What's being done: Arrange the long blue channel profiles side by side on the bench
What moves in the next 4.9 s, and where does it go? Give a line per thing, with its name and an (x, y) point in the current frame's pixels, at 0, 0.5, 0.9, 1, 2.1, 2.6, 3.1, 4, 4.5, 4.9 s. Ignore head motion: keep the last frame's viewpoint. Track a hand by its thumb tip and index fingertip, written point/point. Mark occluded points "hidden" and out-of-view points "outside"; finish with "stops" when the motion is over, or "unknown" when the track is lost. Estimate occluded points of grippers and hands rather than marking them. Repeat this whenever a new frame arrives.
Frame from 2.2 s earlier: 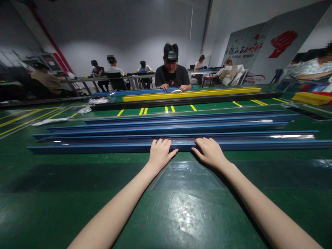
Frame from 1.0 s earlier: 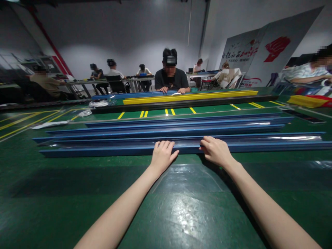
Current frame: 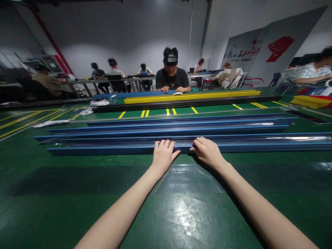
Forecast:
long blue channel profile: (200, 145) (205, 145) stops
right hand: (190, 148)/(194, 149) (199, 147)/(204, 149) (198, 150)/(199, 149) (195, 151)/(196, 149) (194, 154)/(190, 145) (193, 154)/(189, 145) (193, 154)/(188, 143) (192, 152)/(191, 146) (192, 153)/(188, 143) (191, 151)/(189, 144)

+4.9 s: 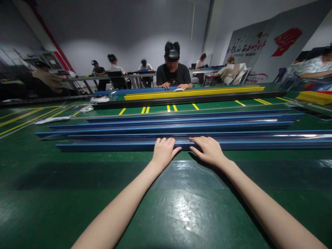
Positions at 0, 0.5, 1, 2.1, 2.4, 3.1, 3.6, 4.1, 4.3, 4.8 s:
long blue channel profile: (209, 142) (208, 142) (208, 142) (223, 142) (224, 143) (232, 143) (236, 142) stops
right hand: (191, 147)/(189, 141) (191, 144)/(194, 145) (189, 146)/(189, 145) (203, 144)/(205, 146) (190, 147)/(193, 145) (200, 144)/(203, 145) (201, 146)/(205, 146) (192, 148)/(194, 143) (193, 147)/(195, 144) (193, 147)/(192, 142)

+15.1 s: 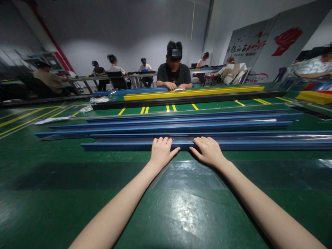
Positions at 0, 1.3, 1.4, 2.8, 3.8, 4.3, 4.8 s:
right hand: (191, 147)/(194, 146) (191, 147)/(194, 146) (191, 147)/(194, 146) (191, 147)/(190, 141) (191, 147)/(194, 146) (192, 147)/(194, 145) (190, 149)/(187, 145)

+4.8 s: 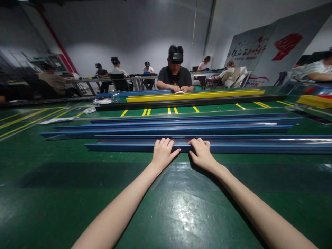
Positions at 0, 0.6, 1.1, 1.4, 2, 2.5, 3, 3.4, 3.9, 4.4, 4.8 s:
long blue channel profile: (237, 145) (241, 145) (248, 145) (258, 145) (259, 145) (257, 145) (260, 145) (262, 146) (263, 146) (262, 147) (261, 147)
left hand: (180, 150)/(174, 146) (177, 148)/(175, 145) (177, 148)/(175, 145) (178, 148)/(174, 146) (179, 148)/(175, 146) (179, 148)/(174, 147) (180, 148)/(173, 147) (171, 150)/(167, 147) (164, 150)/(160, 147) (165, 150)/(160, 148) (165, 151)/(157, 148)
right hand: (191, 151)/(188, 147) (188, 147)/(189, 148) (198, 147)/(198, 147) (211, 147)/(209, 148) (200, 148)/(206, 147) (194, 147)/(197, 148) (194, 147)/(197, 147) (195, 147)/(197, 148) stops

